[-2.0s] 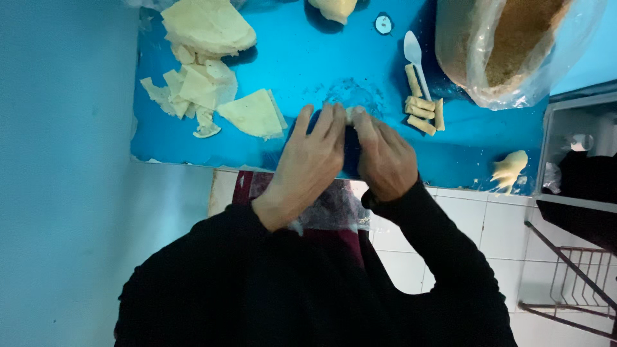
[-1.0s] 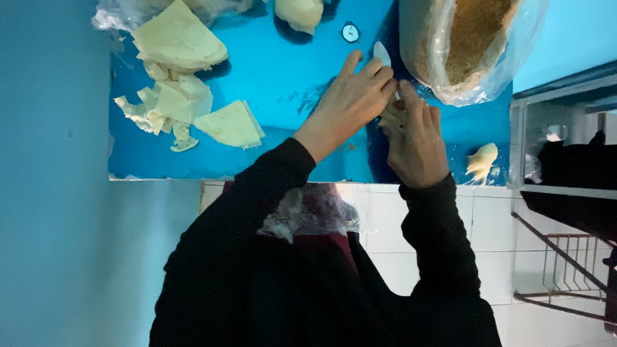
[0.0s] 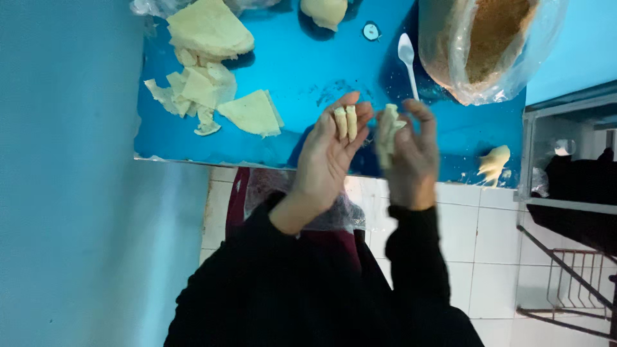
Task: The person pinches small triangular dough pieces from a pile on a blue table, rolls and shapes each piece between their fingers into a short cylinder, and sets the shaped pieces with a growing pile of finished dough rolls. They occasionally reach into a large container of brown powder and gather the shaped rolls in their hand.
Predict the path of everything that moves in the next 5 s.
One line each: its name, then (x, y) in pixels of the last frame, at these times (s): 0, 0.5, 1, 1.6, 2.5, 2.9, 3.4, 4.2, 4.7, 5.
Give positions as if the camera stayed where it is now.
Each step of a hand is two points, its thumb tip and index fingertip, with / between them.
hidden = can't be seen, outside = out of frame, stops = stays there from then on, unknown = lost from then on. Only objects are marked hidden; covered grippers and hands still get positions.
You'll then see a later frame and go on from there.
bunch of small dough rolls: (389, 133) (354, 210) hidden hidden hidden hidden hidden hidden hidden hidden
thin stack of triangular dough wrappers: (253, 113) (253, 113) (253, 113) (253, 113) (253, 113) (270, 111) (295, 124) (248, 104) stops
dough wrapper for a filled roll: hidden hidden hidden hidden hidden hidden hidden (329, 133) (342, 132) (345, 133)
left hand: (322, 112)/(353, 95) (299, 274)/(311, 246) (258, 235)/(274, 210) (304, 239)/(312, 221) (257, 211)/(250, 189) (250, 156)/(245, 139) (282, 126)/(275, 110) (308, 146)/(315, 128) (321, 161)/(327, 139) (325, 159)/(334, 138)
right hand: (408, 130)/(414, 99) (380, 194)/(366, 185) (416, 187)/(407, 177) (427, 194)/(415, 197) (260, 137)/(253, 110) (282, 123)/(292, 84) (310, 130)/(321, 86) (353, 143)/(344, 112) (526, 182)/(512, 150) (502, 210)/(488, 180)

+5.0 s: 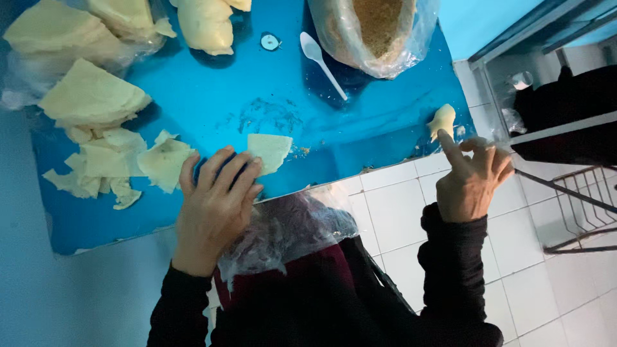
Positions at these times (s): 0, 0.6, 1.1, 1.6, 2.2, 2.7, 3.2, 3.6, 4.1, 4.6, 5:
dough wrapper for a filled roll: (269, 152) (262, 153) (258, 153) (265, 155) (254, 160) (256, 162) (246, 165) (252, 163) (254, 161) (245, 155) (244, 154)
left hand: (261, 186)/(259, 162) (261, 197)/(250, 169) (255, 193)/(246, 172) (260, 192)/(253, 176) (241, 177)/(231, 178) (242, 186)/(235, 179) (237, 184)/(229, 178) (242, 187)/(235, 180) (241, 194)/(250, 176) (240, 169)/(245, 167) (244, 177)/(244, 170)
right hand: (467, 169)/(440, 145) (318, 139)/(274, 137) (278, 141)/(257, 132) (379, 11)/outside outside (282, 130)/(270, 89) (266, 164)/(230, 152) (281, 157)/(252, 121) (278, 159)/(251, 123) (256, 174)/(213, 132) (260, 165)/(220, 128)

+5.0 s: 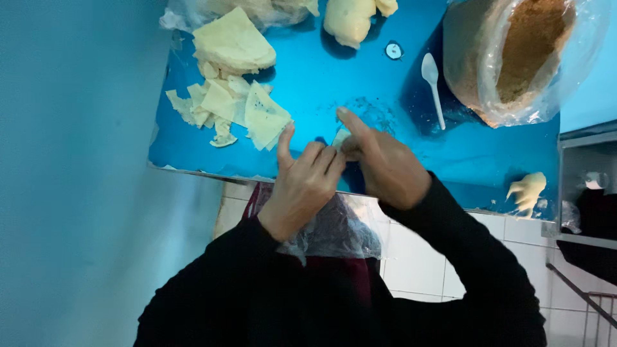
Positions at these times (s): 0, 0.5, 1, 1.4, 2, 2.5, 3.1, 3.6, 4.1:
thin stack of triangular dough wrappers: (265, 117) (265, 117) (265, 117) (262, 95) (340, 141) (320, 151) (324, 154) (268, 127) (268, 127)
dough wrapper for a filled roll: (342, 142) (344, 145) (342, 137) (334, 127) (444, 135) stops
left hand: (333, 162)/(337, 156) (335, 144)/(334, 143) (332, 169)/(325, 148) (290, 115)/(276, 102) (334, 131)/(329, 132) (316, 136)/(313, 138) (318, 133)/(313, 136) (341, 144)/(339, 139) (332, 146)/(334, 142)
right hand: (352, 158)/(344, 111) (357, 153)/(346, 96) (355, 152)/(351, 113) (340, 140)/(337, 91) (360, 159)/(410, 102) (362, 144)/(386, 96) (342, 157)/(379, 100) (359, 149)/(389, 104) (368, 150)/(392, 110)

